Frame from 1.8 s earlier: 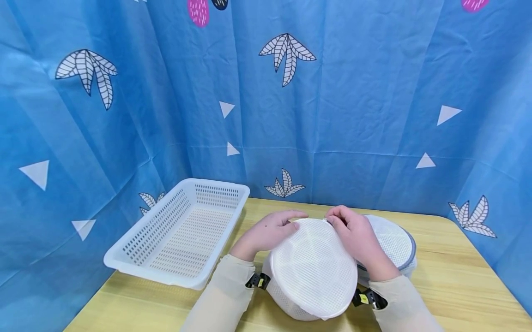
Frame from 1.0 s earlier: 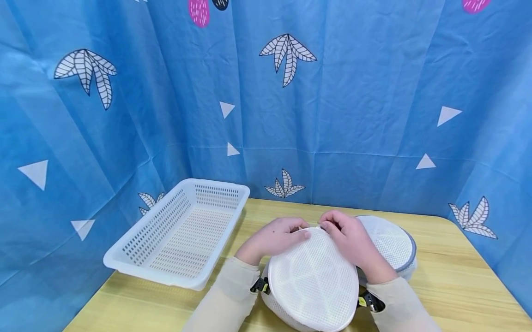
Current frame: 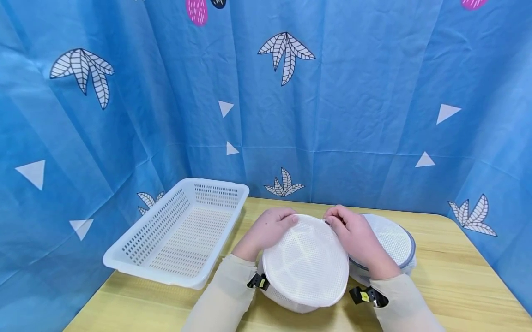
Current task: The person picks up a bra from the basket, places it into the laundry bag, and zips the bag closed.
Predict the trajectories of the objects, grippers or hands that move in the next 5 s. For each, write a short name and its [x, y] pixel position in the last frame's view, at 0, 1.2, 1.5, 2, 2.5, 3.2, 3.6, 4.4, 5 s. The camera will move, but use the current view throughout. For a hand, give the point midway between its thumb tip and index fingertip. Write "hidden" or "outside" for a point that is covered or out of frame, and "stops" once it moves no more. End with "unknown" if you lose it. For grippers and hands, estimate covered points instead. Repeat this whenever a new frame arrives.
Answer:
white mesh laundry bag: [304, 263] [311, 270] [309, 273] [310, 274] [309, 274] [305, 262] [310, 259] [315, 274] [314, 279]
left hand: [297, 221] [305, 230] [308, 230] [311, 232] [307, 233] [298, 223] [299, 220] [306, 231] [309, 236]
right hand: [323, 219] [323, 219] [321, 221] [319, 222] [318, 222] [322, 218] [326, 213] [321, 218] [313, 225]

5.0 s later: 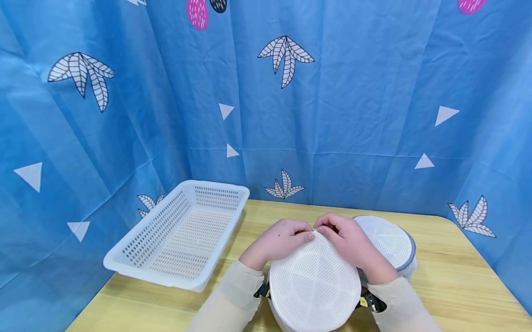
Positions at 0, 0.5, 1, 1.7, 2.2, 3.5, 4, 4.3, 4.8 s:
white mesh laundry bag: [315, 282] [314, 283] [309, 268] [317, 277] [312, 279] [310, 278] [310, 270] [315, 274] [318, 278]
left hand: [310, 239] [310, 237] [299, 224] [308, 232] [311, 235] [302, 233] [301, 225] [309, 224] [312, 231]
right hand: [314, 228] [316, 230] [324, 219] [321, 220] [314, 223] [317, 224] [322, 217] [324, 217] [320, 221]

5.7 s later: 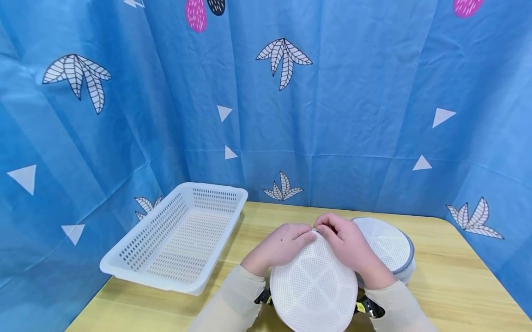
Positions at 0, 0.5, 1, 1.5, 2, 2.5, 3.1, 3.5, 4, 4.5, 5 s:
white mesh laundry bag: [313, 284] [309, 276] [315, 279] [315, 285] [314, 284] [310, 270] [313, 272] [317, 277] [311, 275] [311, 260] [302, 239]
left hand: [311, 241] [304, 233] [312, 227] [310, 243] [312, 240] [301, 229] [308, 223] [311, 234] [305, 232] [297, 219] [276, 202]
right hand: [314, 227] [319, 224] [320, 222] [315, 227] [316, 228] [324, 219] [324, 218] [322, 220] [325, 221] [324, 214] [327, 215]

